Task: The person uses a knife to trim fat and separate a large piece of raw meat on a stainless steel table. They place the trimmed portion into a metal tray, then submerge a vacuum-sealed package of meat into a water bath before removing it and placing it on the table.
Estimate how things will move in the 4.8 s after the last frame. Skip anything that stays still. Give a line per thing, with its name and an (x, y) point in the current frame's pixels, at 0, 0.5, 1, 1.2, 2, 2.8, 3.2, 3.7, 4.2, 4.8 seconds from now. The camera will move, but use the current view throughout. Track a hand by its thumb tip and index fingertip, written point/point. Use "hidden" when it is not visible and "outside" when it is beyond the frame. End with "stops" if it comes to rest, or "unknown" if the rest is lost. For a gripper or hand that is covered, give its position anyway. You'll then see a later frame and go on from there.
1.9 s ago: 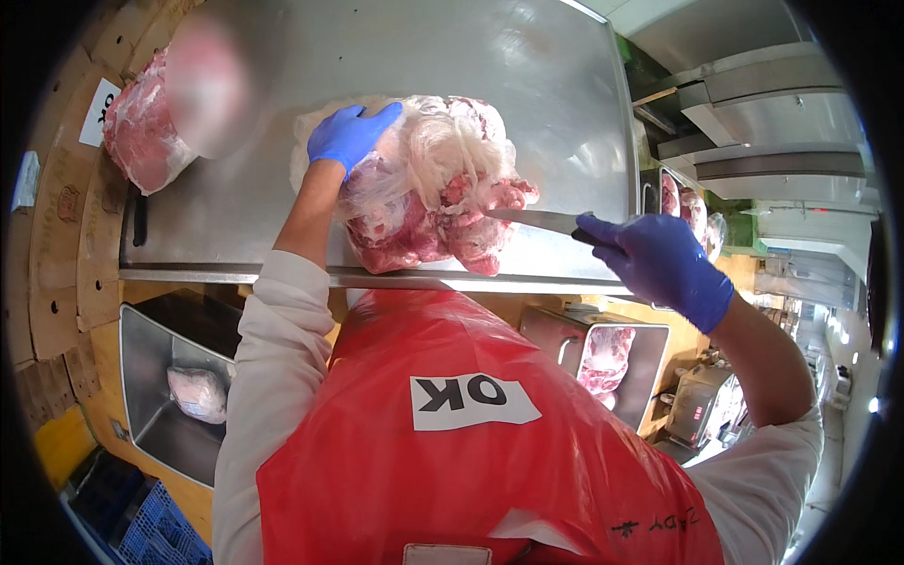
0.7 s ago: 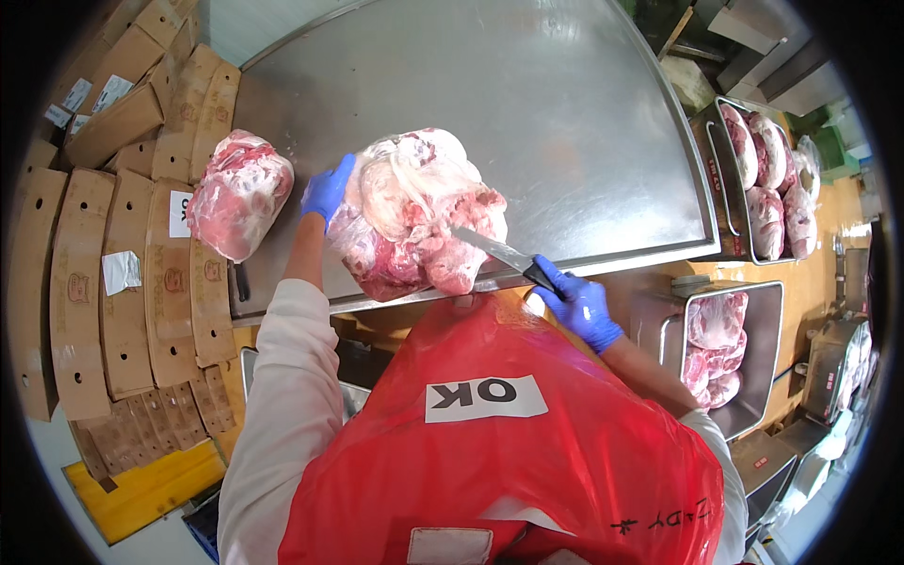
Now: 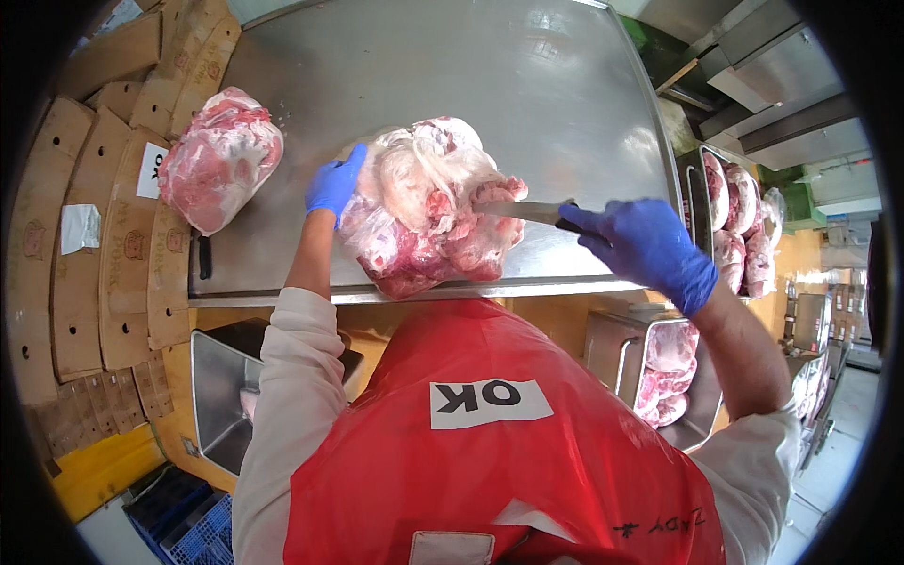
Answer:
black-handled butcher knife: (544, 213) (540, 246) (511, 242) (515, 223) (532, 239) (538, 230) (542, 209) (510, 174) (507, 200) (513, 186)
large raw pork leg: (428, 209) (431, 217) (415, 205) (417, 200) (431, 206) (424, 202) (419, 200) (426, 200) (409, 195) (402, 197)
clear plastic meat wrapper: (400, 184) (401, 193) (391, 174) (390, 171) (398, 165) (380, 171) (375, 170) (388, 176) (379, 173) (366, 177)
left hand: (364, 150)/(348, 169) (370, 149)/(354, 173) (351, 140)/(328, 163) (341, 150)/(321, 170) (432, 180)/(432, 193) (445, 175)/(424, 139) (438, 170)/(415, 130) (416, 155)/(369, 124) (394, 151)/(353, 121) (379, 151)/(348, 128)
right hand: (588, 240)/(572, 214) (572, 274)/(561, 242) (532, 278)/(534, 248) (530, 265)/(538, 235) (553, 279)/(553, 247) (567, 270)/(565, 233) (574, 245)/(567, 211) (546, 185)/(555, 181) (542, 235)/(531, 199) (558, 212)/(544, 180)

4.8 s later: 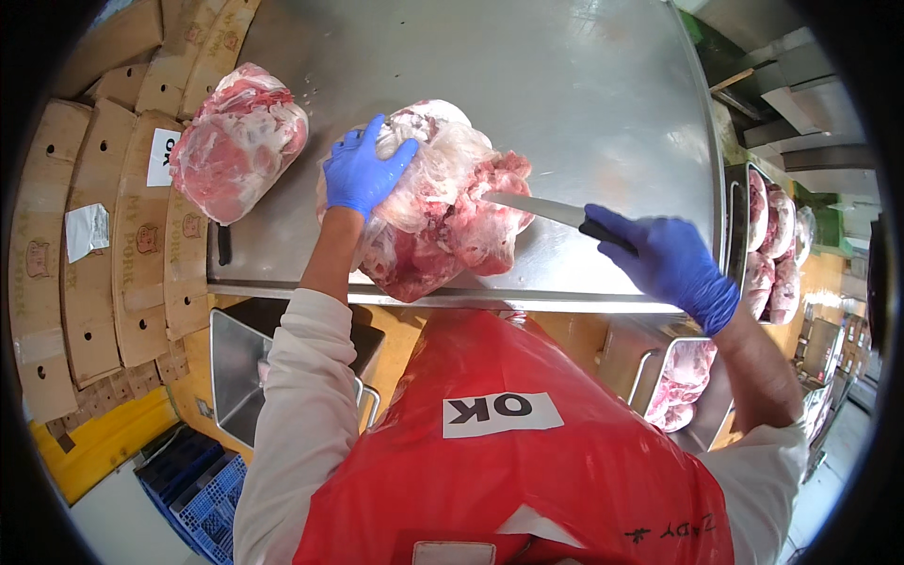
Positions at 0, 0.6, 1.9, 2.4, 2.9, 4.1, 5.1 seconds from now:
black-handled butcher knife: (562, 213) (549, 234) (557, 269) (576, 249) (552, 205) (534, 250) (547, 206)
large raw pork leg: (435, 201) (453, 190) (462, 209) (457, 219) (441, 210) (460, 228) (436, 231)
clear plastic meat wrapper: (395, 177) (408, 174) (383, 156) (378, 162) (387, 170) (411, 160) (368, 180)
left hand: (411, 149)/(376, 119) (425, 138)/(385, 113) (459, 133)/(458, 129) (471, 129)/(468, 134) (450, 135)/(416, 103) (422, 177)/(394, 115) (468, 152)/(427, 111)
right hand: (608, 250)/(597, 210) (571, 277)/(572, 236) (581, 309)/(585, 271) (604, 291)/(602, 260) (588, 229)/(590, 214) (552, 290)/(557, 253) (581, 223)/(588, 216)

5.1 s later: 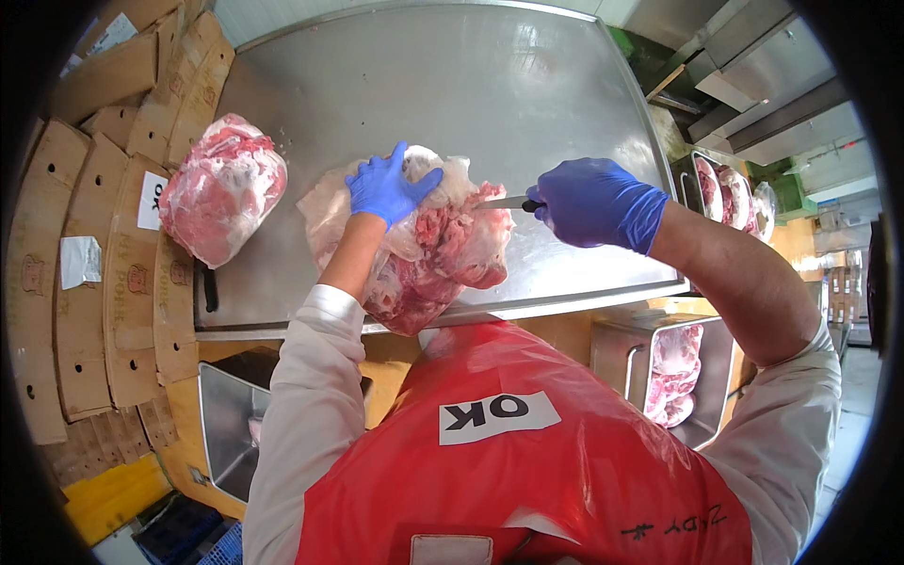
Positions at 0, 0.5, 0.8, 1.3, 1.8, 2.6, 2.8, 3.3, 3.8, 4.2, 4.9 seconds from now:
black-handled butcher knife: (517, 203) (521, 233) (497, 226) (550, 238) (528, 233) (562, 239) (564, 246) (590, 256) (519, 236) (527, 240) (534, 242)
large raw pork leg: (424, 240) (437, 235) (443, 235) (439, 248) (424, 244) (424, 244) (424, 244) (422, 240) (419, 208) stops
clear plastic meat wrapper: (353, 212) (355, 213) (386, 196) (363, 207) (341, 191) (341, 227) (332, 238) (356, 237) (347, 210) (346, 212) (320, 230)
left hand: (441, 176)/(401, 147) (425, 171)/(392, 145) (406, 169)/(378, 134) (431, 189)/(415, 172) (307, 153)/(319, 146) (338, 240)/(329, 226) (317, 229)/(311, 211) (394, 261)/(347, 234) (366, 225)/(347, 209) (369, 218)/(352, 205) (339, 256)/(322, 256)
right hand: (548, 211)/(552, 207) (543, 268)/(542, 240) (512, 267)/(513, 236) (576, 267)/(566, 238) (559, 260)/(550, 232) (569, 267)/(574, 256) (573, 272)/(578, 257) (601, 290)/(605, 269) (559, 266)/(556, 224) (563, 269)/(557, 233) (576, 271)/(570, 236)

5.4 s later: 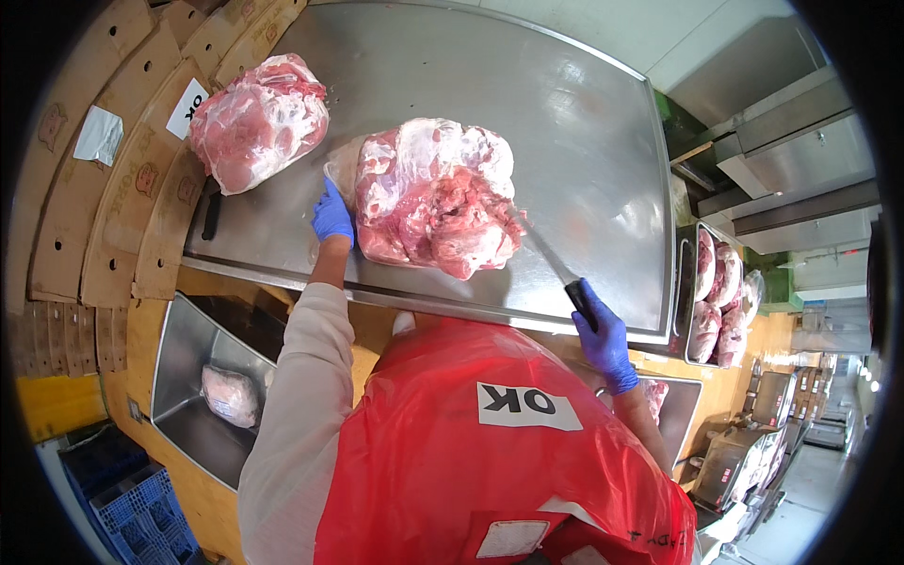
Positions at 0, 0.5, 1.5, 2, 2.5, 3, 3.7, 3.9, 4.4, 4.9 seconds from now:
black-handled butcher knife: (561, 270) (567, 279) hidden hidden (669, 392) stops
large raw pork leg: (436, 195) (436, 195) (436, 195) (436, 195) (436, 195) (436, 195) (551, 265) (533, 252) (578, 302) (593, 378)
clear plastic meat wrapper: (340, 177) (317, 209) (650, 290) (700, 360) (652, 515) outside hidden hidden hidden hidden
left hand: (345, 204)/(326, 179) (315, 212)/(312, 210) (616, 265)/(627, 233) (667, 347)/(682, 329) (667, 471)/(700, 455) (660, 417)/(664, 405) (628, 385)/(639, 373) (599, 351)/(612, 329) (638, 372)/(622, 358) (624, 429)/(626, 404)
right hand: (577, 313)/(589, 278) (570, 314)/(584, 300) (661, 303)/(662, 260) (695, 374)/(693, 344) (648, 532)/(653, 524) outside (650, 480)/(646, 478) (630, 487)/(630, 481) (661, 461)/(664, 453) (641, 431)/(659, 404)

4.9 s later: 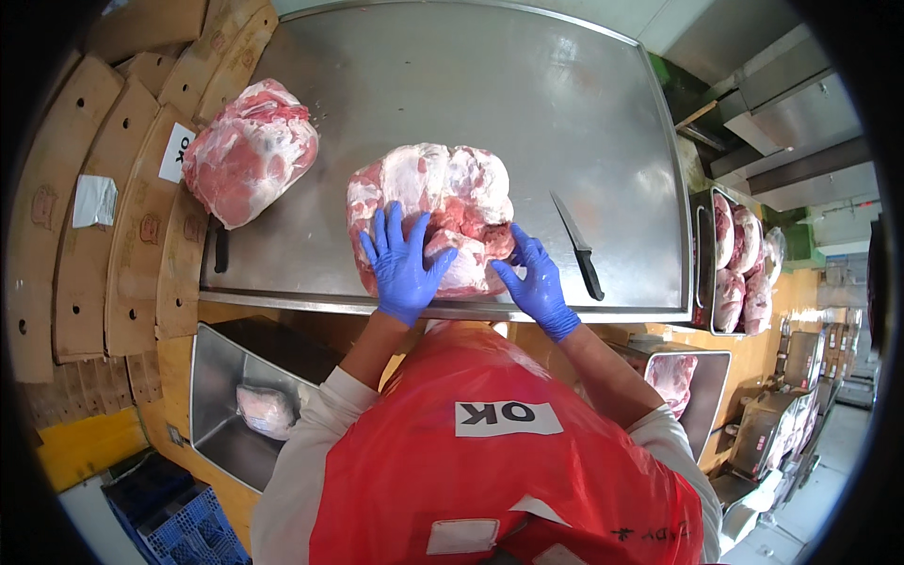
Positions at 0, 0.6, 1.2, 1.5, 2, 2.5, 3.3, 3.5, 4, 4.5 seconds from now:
large raw pork leg: (431, 219) (424, 238) (425, 241) (427, 247) (431, 232) (442, 233) (587, 272) (587, 272) (587, 272) hidden
left hand: (451, 253)/(424, 213) (335, 194)/(363, 193) unknown
right hand: (495, 264)/(512, 228) (520, 244)/(516, 245) (510, 219)/(469, 226) (501, 221)/(466, 230) (493, 227)/(460, 232) (490, 278)/(470, 262) (469, 302)/(483, 312) (447, 335)/(474, 341) (480, 318)/(501, 321) (479, 268)/(483, 265)

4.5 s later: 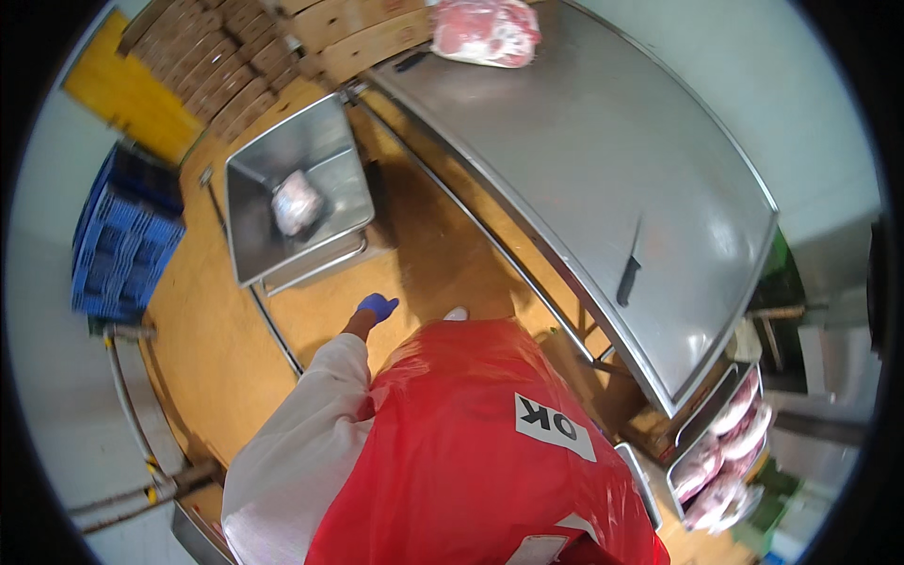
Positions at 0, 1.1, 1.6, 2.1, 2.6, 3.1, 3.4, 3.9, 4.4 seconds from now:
vacuum-sealed meat package: (297, 203) (297, 203) (297, 203) (297, 203) (304, 208) (319, 219) (326, 220) (342, 218) (355, 222)
left hand: (400, 299)/(384, 304) (299, 327)/(302, 336) (263, 250)/(267, 255) (295, 233)/(292, 238) (294, 191)/(288, 191) (294, 206)/(291, 209) (291, 214)/(292, 224) (318, 206)/(313, 208) (326, 228)/(324, 240)
right hand: (569, 420)/(573, 420) (507, 294)/(518, 297) (412, 223)/(421, 219) (377, 178)/(394, 156) (381, 173)/(392, 159) (380, 177)/(392, 162) (379, 176)/(389, 161) (372, 171)/(380, 148) (360, 182)/(373, 180)

